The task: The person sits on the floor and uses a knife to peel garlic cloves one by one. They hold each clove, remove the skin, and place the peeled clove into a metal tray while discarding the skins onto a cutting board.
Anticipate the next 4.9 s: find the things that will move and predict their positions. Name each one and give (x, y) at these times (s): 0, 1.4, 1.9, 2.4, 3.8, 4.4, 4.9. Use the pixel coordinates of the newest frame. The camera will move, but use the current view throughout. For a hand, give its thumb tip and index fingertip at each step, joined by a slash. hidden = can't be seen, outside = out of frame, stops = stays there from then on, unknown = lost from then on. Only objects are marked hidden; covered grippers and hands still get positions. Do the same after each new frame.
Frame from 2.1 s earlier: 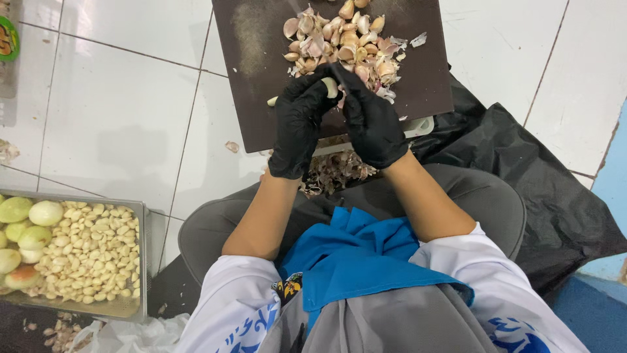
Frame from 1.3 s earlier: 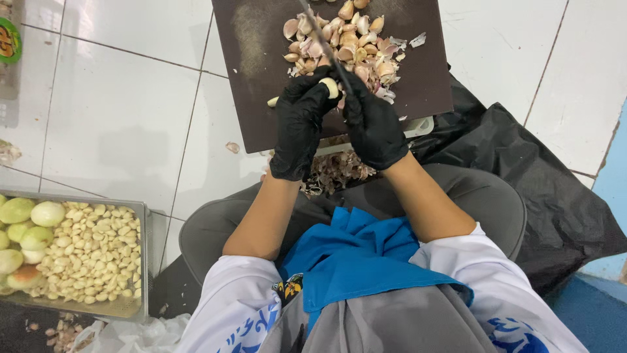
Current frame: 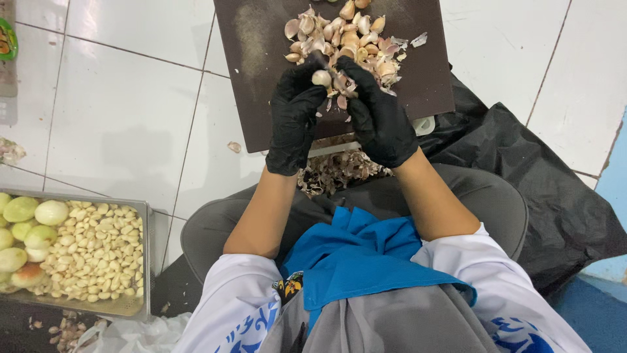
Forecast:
knife with white handle: (331, 69) (317, 79) (353, 64) (326, 70) (356, 69) (364, 67) (347, 68)
plump round garlic clove: (321, 77) hidden (326, 83) (326, 82) (263, 82) stops
left hand: (322, 89)/(316, 62) (333, 93)/(315, 67) (325, 88)/(322, 64) (327, 91)/(324, 70) (342, 87)/(336, 60) (324, 78)/(317, 59) (329, 85)/(326, 66)
right hand: (352, 99)/(346, 64) (343, 110)/(337, 80) (361, 85)/(356, 62) (346, 98)/(337, 71) (367, 81)/(359, 78) (356, 78)/(349, 68) (351, 98)/(352, 60)

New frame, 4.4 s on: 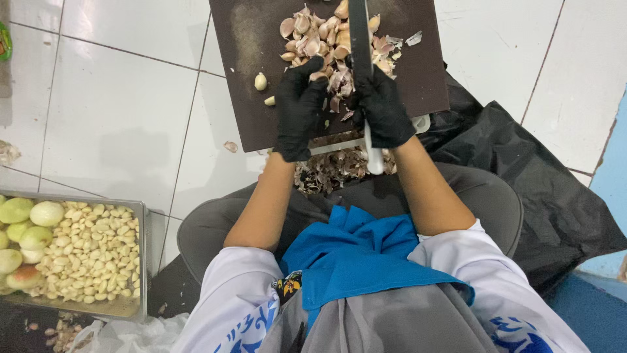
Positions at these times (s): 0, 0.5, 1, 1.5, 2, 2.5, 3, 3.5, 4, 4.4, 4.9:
knife with white handle: (363, 67) (347, 67) (337, 70) (349, 71) (379, 60) (354, 72) (372, 71) (388, 65) (339, 70) (337, 70) (346, 67)
large curved garlic clove: (317, 76) (328, 81) (328, 81) (331, 86) (334, 90) (339, 99) (342, 88) (325, 80) (329, 80) (327, 81) (331, 78)
left hand: (324, 78)/(317, 58) (329, 85)/(326, 65) (331, 91)/(324, 69) (343, 103)/(342, 82) (336, 98)/(330, 79) (338, 99)/(339, 91) (338, 94)/(340, 73) (315, 78)/(326, 63) (329, 87)/(325, 63) (330, 88)/(325, 66) (330, 86)/(324, 60)
right hand: (356, 78)/(349, 67) (351, 97)/(352, 60) (346, 103)/(345, 66) (351, 98)/(352, 77) (375, 76)/(368, 69) (352, 98)/(347, 76) (371, 81)/(357, 92) (388, 70)/(375, 71) (347, 99)/(341, 76) (342, 99)/(337, 74) (349, 94)/(344, 71)

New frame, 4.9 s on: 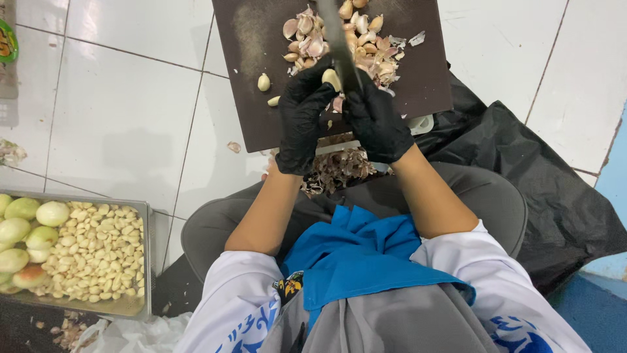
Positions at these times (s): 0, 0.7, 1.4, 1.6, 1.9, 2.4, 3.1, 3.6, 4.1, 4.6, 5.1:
knife with white handle: (346, 69) (336, 70) (336, 70) (355, 65) (374, 58) (377, 55) (340, 69) (341, 69) (340, 71) (350, 69) (359, 71)
large curved garlic clove: (331, 79) (326, 81) (326, 83) (326, 83) (296, 72) (273, 93) (246, 117) stops
slender garlic clove: hidden hidden hidden hidden hidden hidden (324, 75) (334, 83) (333, 86) (331, 84) (343, 96)
left hand: (330, 88)/(324, 62) (329, 89)/(325, 63) (328, 90)/(324, 70) (325, 83)/(329, 61) (291, 74)/(291, 57) (274, 73)/(270, 53) (324, 82)/(323, 67) (333, 87)/(336, 72) (334, 91)/(335, 77) (332, 93)/(327, 75) (341, 101)/(339, 90)
right hand: (349, 95)/(344, 72) (340, 107)/(346, 72) (343, 100)/(343, 70) (355, 84)/(360, 60) (371, 68)/(371, 66) (372, 72)/(370, 63) (341, 92)/(334, 75) (347, 96)/(349, 68) (346, 100)/(344, 73) (351, 93)/(345, 76) (350, 88)/(343, 84)

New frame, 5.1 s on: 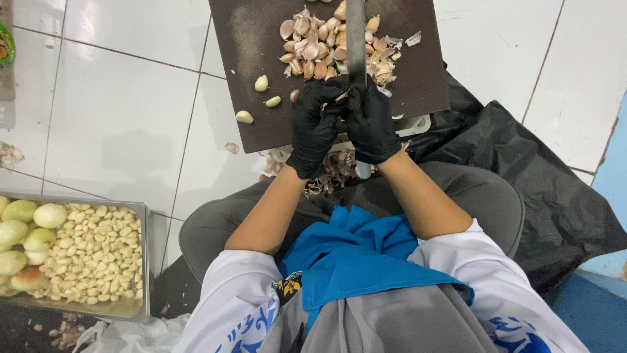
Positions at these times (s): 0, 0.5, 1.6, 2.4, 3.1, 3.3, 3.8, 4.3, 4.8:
knife with white handle: (358, 71) (369, 69) (335, 71) (370, 60) (330, 71) (331, 71) (345, 68) (375, 54) (368, 55)
slender garlic clove: (342, 96) (347, 88) (328, 85) (330, 77) (328, 79) (326, 79) (327, 78) hidden hidden
small garlic clove: (295, 95) (295, 95) (295, 95) (295, 95) (295, 95) (295, 95) (295, 95) (295, 95) (308, 92)
left hand: (340, 101)/(338, 90) (345, 96)/(345, 81) (330, 93)/(323, 81) (328, 81)/(327, 61) (326, 87)/(316, 61) (325, 87)/(315, 61) (326, 79)/(330, 64) (288, 102)/(290, 97) (307, 82)/(306, 67)
right hand: (349, 87)/(342, 84) (365, 78)/(357, 82) (340, 100)/(332, 82) (337, 96)/(362, 71) (349, 108)/(342, 69) (344, 105)/(338, 69) (336, 92)/(336, 71) (374, 72)/(374, 68) (362, 65)/(359, 49)

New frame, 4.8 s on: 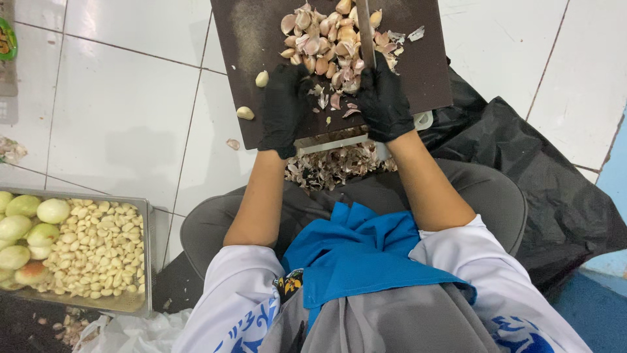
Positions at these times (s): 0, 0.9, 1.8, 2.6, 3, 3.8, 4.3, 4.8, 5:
knife with white handle: (368, 54) (349, 67) (343, 67) (352, 66) (361, 65) (380, 52) (375, 52) (366, 58) (361, 61)
small garlic clove: (310, 90) (338, 85) (337, 84) (341, 85) (343, 85) (333, 82) (303, 92) (275, 102) (275, 102)
left hand: (308, 81)/(307, 66) (330, 85)/(331, 71) (328, 87)/(329, 71) (340, 90)/(338, 79) (334, 84)/(341, 72) (332, 86)/(334, 60) (285, 95)/(283, 83) (318, 87)/(323, 55) (323, 79)/(321, 57)
right hand: (363, 64)/(359, 48) (347, 88)/(342, 79) (343, 97)/(343, 72) (346, 88)/(344, 82) (356, 80)/(349, 79) (376, 65)/(372, 60) (374, 64)/(376, 72) (359, 74)/(351, 68) (352, 75)/(346, 62)

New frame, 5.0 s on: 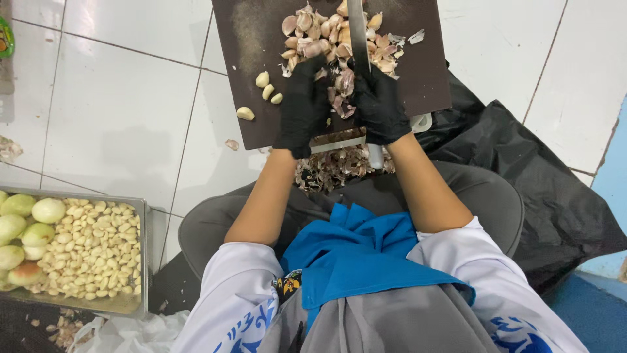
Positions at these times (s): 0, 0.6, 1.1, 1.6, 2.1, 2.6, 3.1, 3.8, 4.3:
knife with white handle: (362, 61) (354, 68) (349, 72) (366, 67) (373, 60) (347, 68) (367, 64) (348, 68) (370, 62)
pinkish garlic clove: (320, 74) (333, 82) (336, 89) (348, 88) (332, 79) (339, 86) (353, 91) (339, 83) (348, 85)
left hand: (324, 78)/(322, 56) (330, 83)/(333, 68) (335, 90)/(334, 76) (336, 96)/(337, 76) (334, 85)/(332, 66) (342, 98)/(335, 80) (351, 101)/(351, 82) (339, 91)/(336, 69) (340, 87)/(346, 70)
right hand: (353, 75)/(347, 61) (351, 93)/(347, 71) (349, 100)/(352, 74) (359, 80)/(351, 73) (367, 74)/(362, 66) (348, 98)/(350, 72) (361, 79)/(351, 75) (349, 93)/(350, 67) (363, 75)/(355, 81)

